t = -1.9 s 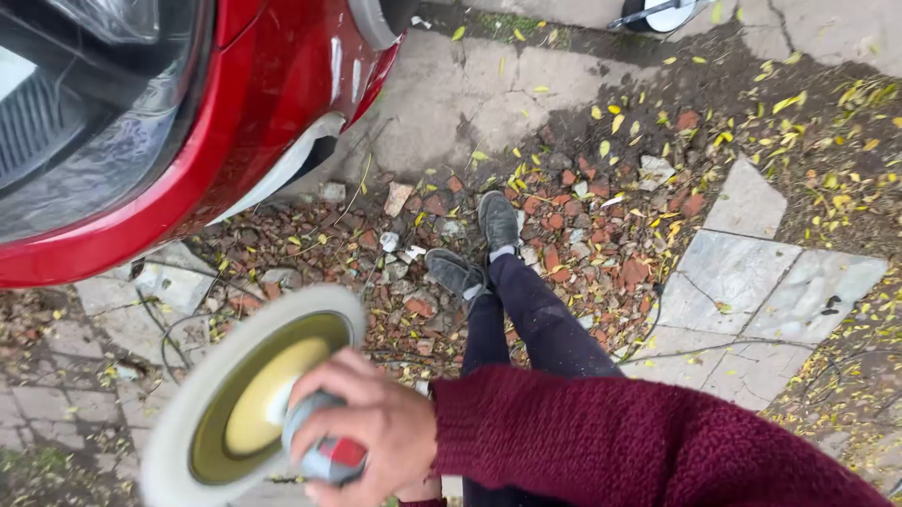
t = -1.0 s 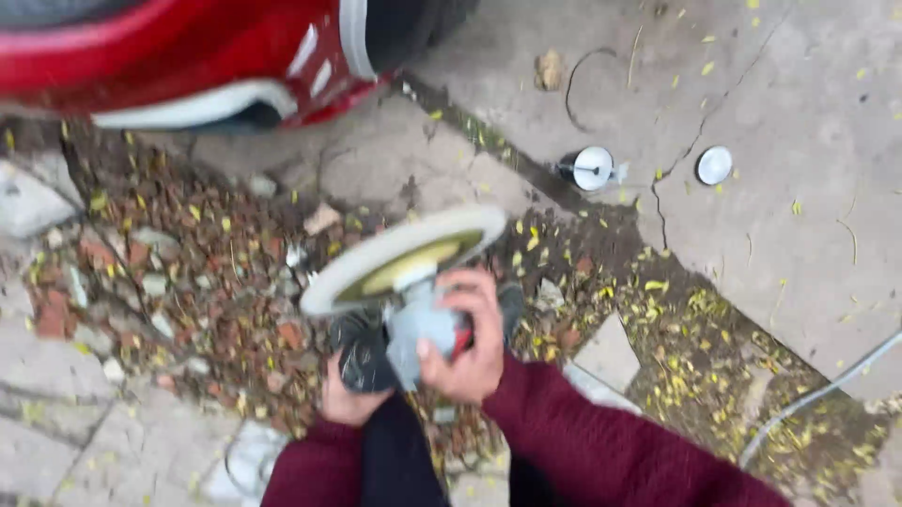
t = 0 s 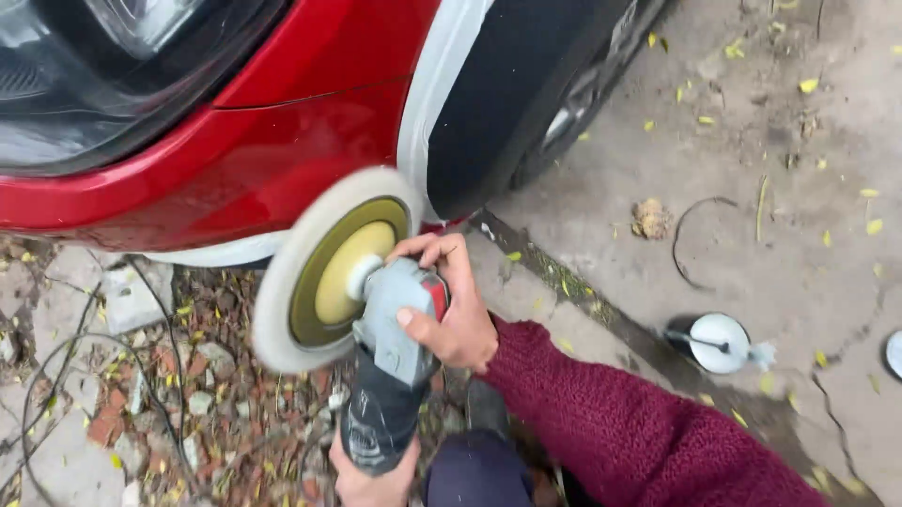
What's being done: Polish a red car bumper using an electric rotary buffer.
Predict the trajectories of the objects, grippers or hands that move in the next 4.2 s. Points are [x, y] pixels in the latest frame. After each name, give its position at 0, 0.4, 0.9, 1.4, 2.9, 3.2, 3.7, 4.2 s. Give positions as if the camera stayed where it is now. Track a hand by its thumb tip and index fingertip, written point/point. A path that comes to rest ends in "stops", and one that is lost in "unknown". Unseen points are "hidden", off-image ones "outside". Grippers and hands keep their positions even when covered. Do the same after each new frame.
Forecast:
electric rotary buffer with white pad: [375, 315] [381, 238] [402, 330] [373, 263] [405, 351] [379, 299] [426, 328] [382, 298]
left hand: [410, 437]/[344, 419] [393, 418]/[299, 395] [433, 452]/[362, 441] [428, 434]/[340, 415] [461, 455]/[393, 453] [440, 426]/[355, 416] [474, 426]/[410, 421] [446, 414]/[371, 416]
right hand: [403, 322]/[429, 273] [457, 245]/[473, 180] [428, 318]/[441, 270] [434, 255]/[455, 183] [418, 331]/[427, 293] [428, 292]/[437, 229] [446, 316]/[447, 272] [432, 302]/[436, 246]

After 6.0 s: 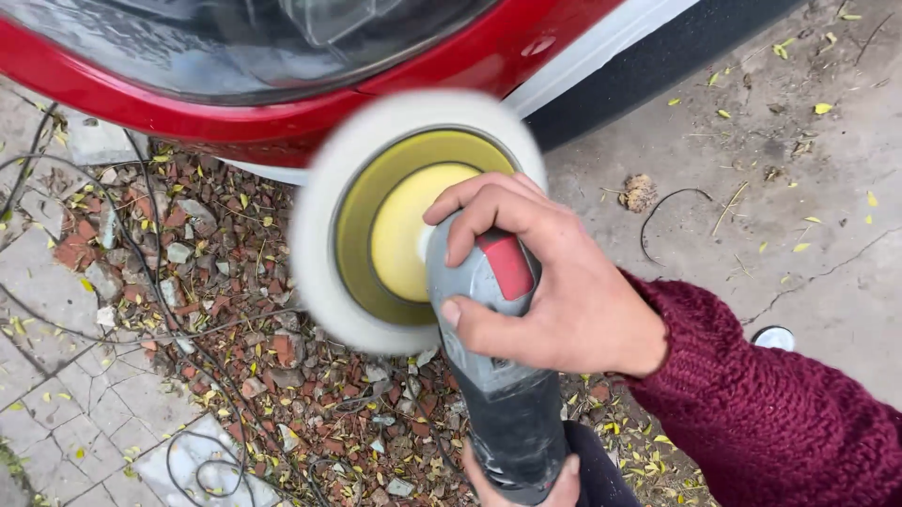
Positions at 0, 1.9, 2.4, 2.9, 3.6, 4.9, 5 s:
electric rotary buffer with white pad: [465, 289] [459, 215] [499, 292] [389, 361] [434, 250] [460, 253] [467, 252]
right hand: [457, 317]/[460, 260] [463, 303]/[450, 231] [517, 377]/[520, 311] [438, 405]/[444, 376] [455, 275]/[461, 258] [461, 252]/[462, 240] [466, 250]/[469, 239]

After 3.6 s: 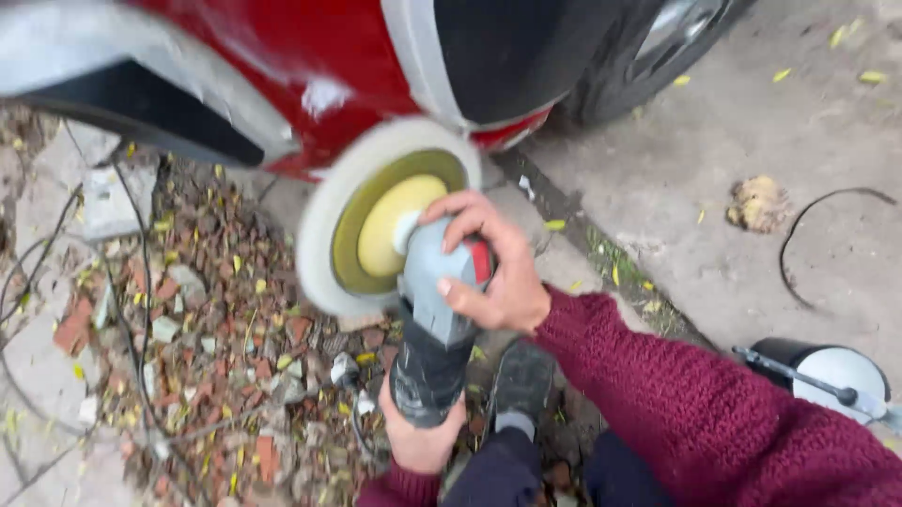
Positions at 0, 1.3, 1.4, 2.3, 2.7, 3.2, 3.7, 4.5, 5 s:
electric rotary buffer with white pad: [426, 270] [466, 269] [479, 268] [538, 246] [417, 284] [528, 249] [576, 234] [526, 256] [608, 241]
left hand: [460, 399]/[393, 368] [499, 423]/[459, 379] [505, 424]/[467, 375] [537, 411]/[501, 358] [475, 431]/[434, 397] [527, 412]/[492, 359] [555, 394]/[505, 332] [523, 415]/[485, 358] [550, 395]/[509, 318]
right hand: [442, 291]/[450, 258] [453, 249]/[454, 227] [462, 244]/[468, 225] [534, 212]/[545, 197] [394, 269]/[398, 245] [524, 212]/[534, 198] [598, 187]/[602, 177] [529, 216]/[536, 202] [649, 199]/[656, 176]

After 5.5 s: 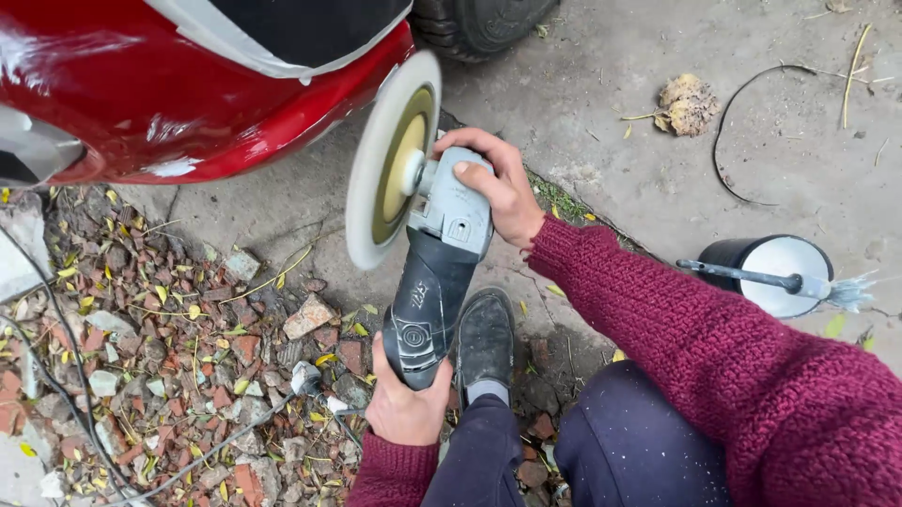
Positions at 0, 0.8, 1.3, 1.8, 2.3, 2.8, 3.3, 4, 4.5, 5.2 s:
electric rotary buffer with white pad: [430, 214] [436, 201] [412, 202] [346, 245] [412, 197] [349, 230] [360, 223] [402, 202] [397, 203] [356, 235]
left hand: [440, 357]/[371, 333] [466, 337]/[393, 308] [413, 346]/[346, 306] [326, 385]/[258, 334] [400, 347]/[341, 294] [327, 361]/[268, 319] [338, 357]/[280, 311] [407, 344]/[346, 298] [418, 348]/[359, 304] [423, 374]/[355, 340]
right hand: [463, 170]/[440, 144] [455, 162]/[432, 146] [447, 176]/[419, 149] [393, 215]/[376, 188] [447, 157]/[428, 142] [390, 178]/[376, 177] [392, 175]/[378, 175] [420, 153]/[420, 148] [416, 156]/[419, 148] [379, 195]/[386, 168]

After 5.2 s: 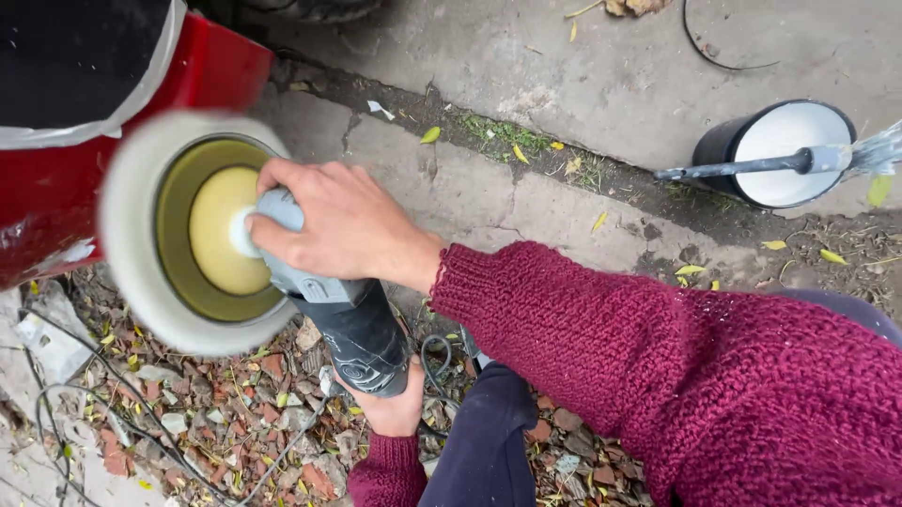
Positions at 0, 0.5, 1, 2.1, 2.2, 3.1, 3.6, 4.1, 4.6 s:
electric rotary buffer with white pad: [282, 256] [361, 169] [300, 278] [282, 319] [282, 308] [205, 378] [273, 284] [203, 383] [299, 266]
left hand: [416, 362]/[338, 348] [454, 331]/[419, 290] [433, 411]/[427, 385] [421, 397]/[399, 375] [422, 395]/[402, 374] [373, 476]/[380, 447] [393, 440]/[363, 355] [368, 463]/[370, 436] [405, 420]/[368, 337]
right hand: [256, 223]/[264, 187] [309, 129]/[339, 64] [207, 309]/[220, 202] [224, 328]/[201, 289] [224, 326]/[201, 287] [97, 421]/[87, 351] [145, 281]/[136, 222] [93, 421]/[68, 375] [187, 258]/[175, 203]

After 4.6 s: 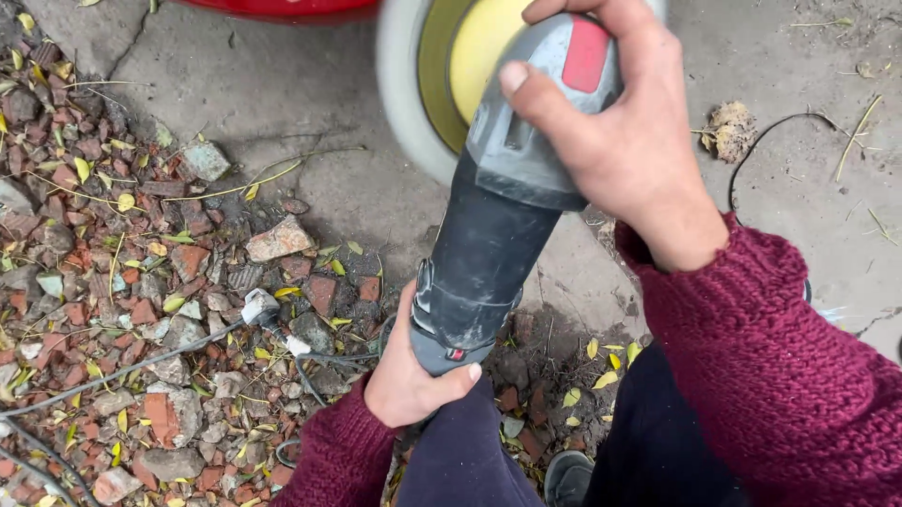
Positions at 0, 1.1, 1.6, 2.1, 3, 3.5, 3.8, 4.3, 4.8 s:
electric rotary buffer with white pad: [514, 166] [454, 192] [347, 212] [357, 220] [223, 241] [289, 232] [401, 206] [315, 233] [217, 248]
left hand: [473, 372]/[441, 276] [447, 390]/[419, 300] [401, 407]/[394, 361] [404, 412]/[399, 369] [327, 371]/[337, 337] [347, 393]/[361, 360] [408, 384]/[402, 291] [383, 376]/[389, 344] [317, 365]/[329, 334]
right hand: [502, 83]/[531, 24] [420, 127]/[454, 61] [288, 154]/[307, 79] [302, 170]/[319, 91] unknown

